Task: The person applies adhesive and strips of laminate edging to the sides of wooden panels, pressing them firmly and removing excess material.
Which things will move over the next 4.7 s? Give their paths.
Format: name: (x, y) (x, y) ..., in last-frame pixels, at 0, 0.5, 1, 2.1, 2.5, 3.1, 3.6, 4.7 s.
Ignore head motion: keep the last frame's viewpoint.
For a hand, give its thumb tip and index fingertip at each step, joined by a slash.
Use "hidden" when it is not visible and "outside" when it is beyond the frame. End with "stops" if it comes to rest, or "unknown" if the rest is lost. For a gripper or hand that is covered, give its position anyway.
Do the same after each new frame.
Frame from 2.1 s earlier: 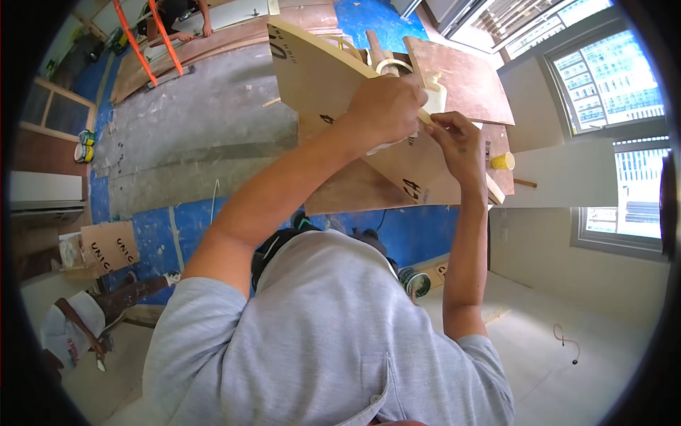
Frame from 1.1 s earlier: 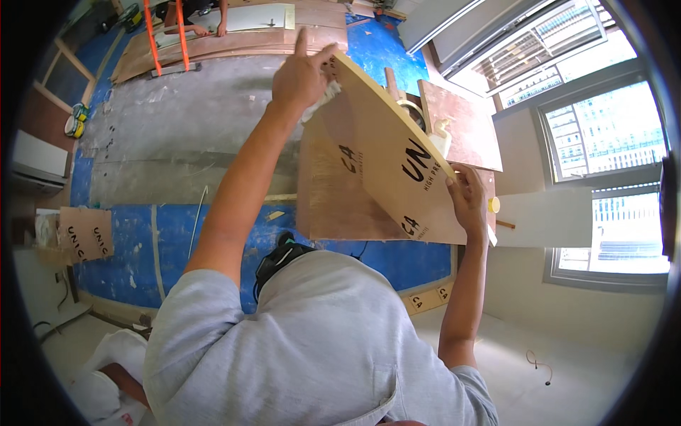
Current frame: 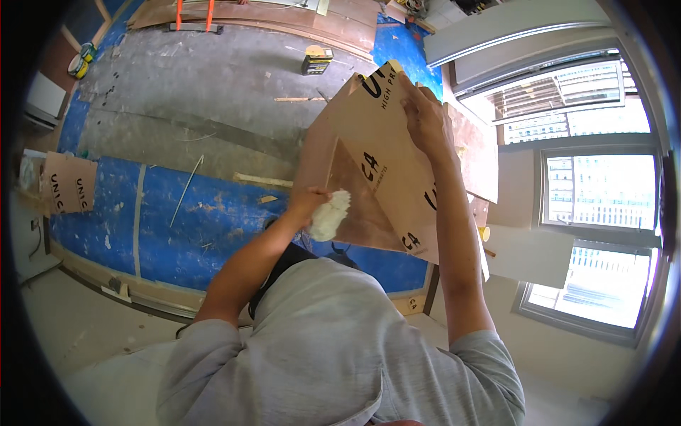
white laminated plywood panel: (396, 162) (411, 175) (410, 199) (341, 226) (444, 186) (432, 192) (432, 205) (463, 220)
crumpled white rag: (330, 215) (354, 218) stops
left hand: (330, 196)/(331, 197) (375, 200)/(373, 196) (386, 137)/(378, 149) (296, 221)/(295, 214) (358, 157)/(382, 158) (358, 157)/(364, 158) (387, 178)/(373, 166) (417, 206)/(452, 176)
right hand: (405, 102)/(403, 76) (444, 194)/(454, 161) (443, 266)/(453, 257) (414, 260)/(403, 263) (512, 285)/(508, 274) (488, 262)/(497, 251) (480, 260)/(488, 250) (480, 262)/(496, 234)

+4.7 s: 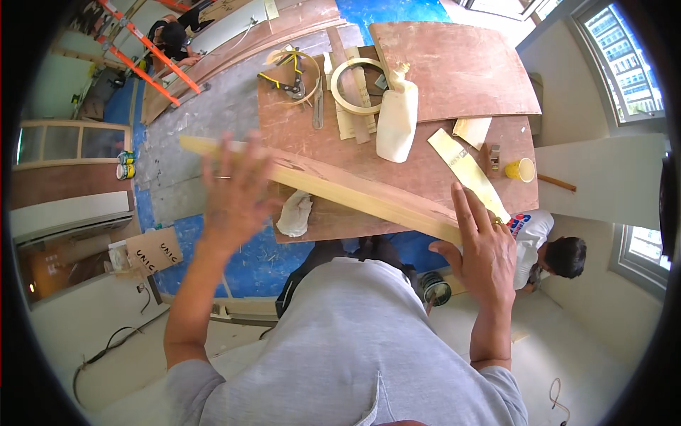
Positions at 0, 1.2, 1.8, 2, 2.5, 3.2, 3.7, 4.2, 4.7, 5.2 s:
white laminated plywood panel: (356, 190) (277, 166) (287, 165) (282, 157) (248, 182) (238, 181) (239, 168) (230, 165) (231, 160) (234, 152)
silver utility knife: (318, 104) (323, 105) (274, 159) (259, 177) (228, 219) (220, 199) (261, 171) (262, 166) (257, 163) (258, 160)
left hand: (276, 200)/(273, 150) (313, 129)/(330, 130) (300, 100)/(297, 96) (252, 44)/(256, 38) (228, 230)/(228, 227) (235, 210)/(239, 202) (285, 188)/(270, 165) (286, 184)/(272, 160) (285, 186)/(272, 160) (289, 192)/(272, 162)
right hand: (436, 247)/(460, 185) (278, 201)/(328, 163) (289, 193)/(340, 148) (293, 198)/(332, 136) (239, 159)/(208, 115) (218, 144)/(215, 125) (219, 129)/(219, 110) (217, 131)/(212, 111) (216, 134)/(215, 112) (207, 141)/(223, 110)

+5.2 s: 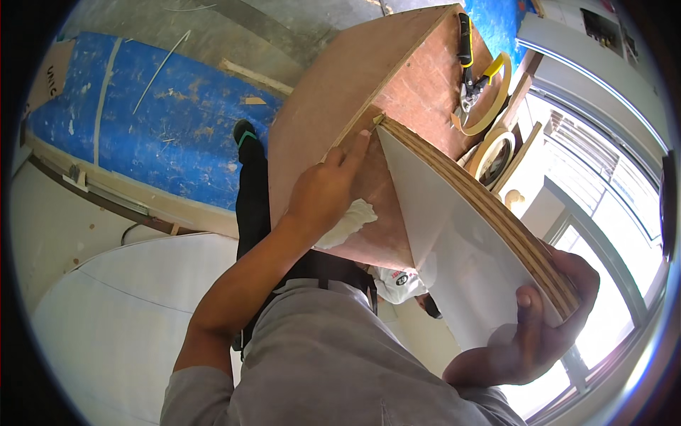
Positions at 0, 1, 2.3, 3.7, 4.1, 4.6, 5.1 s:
white laminated plywood panel: (463, 234) (458, 236) (461, 231) (543, 359) (544, 361) (532, 348) (524, 353)
silver utility knife: (361, 127) (356, 133) (353, 140) (382, 152) stops
left hand: (345, 189)/(361, 133) (340, 199)/(352, 147) (335, 203)/(349, 152) (544, 309)/(553, 272) (565, 368)/(576, 341) (562, 352)/(572, 321) (550, 321)/(580, 281)
right hand: (525, 288)/(555, 253) (522, 293)/(559, 263) (523, 288)/(557, 263) (561, 411)/(589, 390) (540, 383)/(559, 368) (534, 372)/(553, 356) (523, 374)/(550, 356)

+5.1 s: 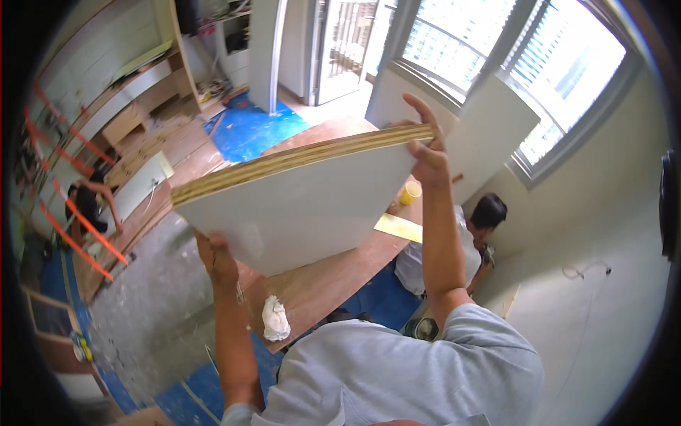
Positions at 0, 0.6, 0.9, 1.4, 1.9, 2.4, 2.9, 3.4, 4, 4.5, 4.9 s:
white laminated plywood panel: (303, 202) (317, 204) (323, 198) (307, 198) (306, 194) (311, 188) (302, 167) (279, 167) (299, 234) (320, 271) (332, 270)
left hand: (215, 230)/(208, 206) (207, 239)/(205, 214) (214, 240)/(214, 219) (253, 249)/(245, 230) (251, 251)/(243, 232) (247, 231)/(238, 214) (239, 201)/(228, 174) (217, 176)/(202, 151) (278, 213)/(294, 178) (324, 256)/(340, 233) (324, 243)/(330, 219)
right hand: (411, 147)/(404, 98) (396, 191)/(391, 164) (462, 151)/(427, 122) (406, 176)/(401, 158) (411, 163)/(426, 131) (401, 180)/(378, 175) (399, 168)/(371, 165) (369, 174)/(342, 172) (415, 229)/(440, 194) (379, 270)/(375, 240) (372, 270)/(372, 254)

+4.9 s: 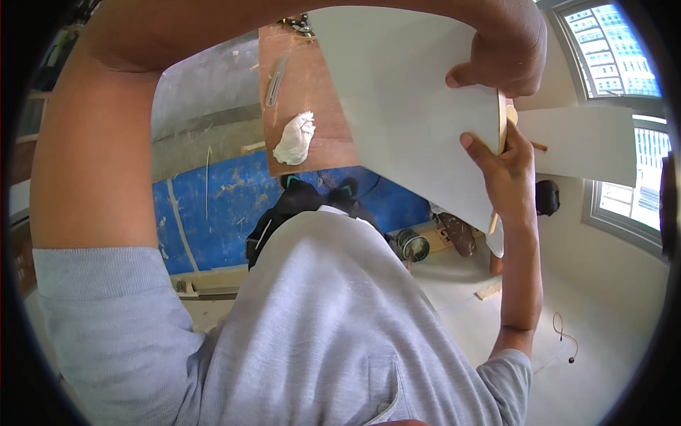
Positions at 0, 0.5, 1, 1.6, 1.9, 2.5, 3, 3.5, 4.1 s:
white laminated plywood panel: (420, 106) (423, 177) (468, 205) (373, 166) (373, 153) (365, 107) (354, 65) (338, 50) (327, 51)
silver utility knife: (276, 81) (276, 81) (276, 81) (275, 68) (274, 71) (274, 66) (275, 66) (267, 64) (273, 81)
left hand: (442, 63)/(456, 50) (471, 104)/(499, 119) (305, 159)/(305, 151) (277, 112)/(275, 100) (279, 113)/(276, 100) (282, 114)/(281, 96) (287, 110)/(282, 94) (279, 99)/(276, 88) (274, 124)/(283, 105)
right hand: (465, 140)/(471, 125) (477, 234)/(485, 225) (465, 279)/(471, 274) (396, 222)/(395, 229) (394, 192)/(394, 201) (392, 100)/(411, 126) (395, 10)/(426, 17) outside outside/(376, 6)

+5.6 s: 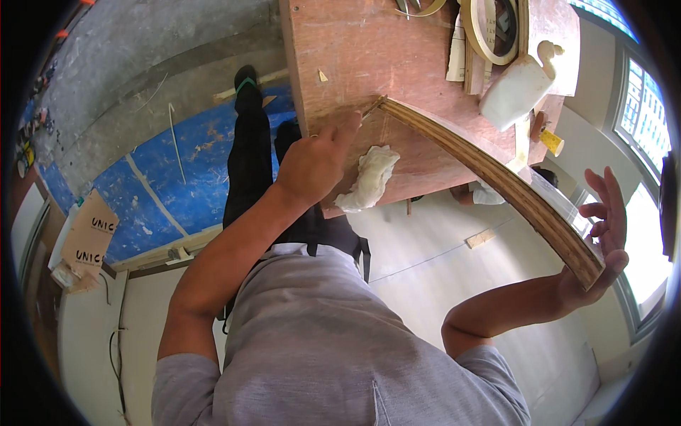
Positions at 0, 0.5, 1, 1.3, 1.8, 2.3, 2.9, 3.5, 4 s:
white laminated plywood panel: (505, 176) (503, 177) (505, 176) (507, 181) (492, 235) (483, 245) (466, 242) (464, 231) (440, 182)
silver utility knife: (367, 112) (368, 111) (359, 116) (326, 114) (359, 50) stops
left hand: (333, 152)/(355, 113) (328, 153)/(353, 113) (317, 164)/(341, 122) (303, 153)/(312, 117) (358, 93)/(358, 75) (427, 184)/(436, 184) (399, 195)/(404, 192) (381, 141)/(393, 180) (333, 99)/(348, 142)
right hand: (621, 249)/(609, 170) (618, 252)/(607, 173) (618, 252)/(599, 181) (600, 297)/(598, 191) (496, 286)/(511, 270) (448, 294)/(452, 289) (417, 293)/(417, 290) (392, 272)/(399, 265) (346, 220)/(351, 208)

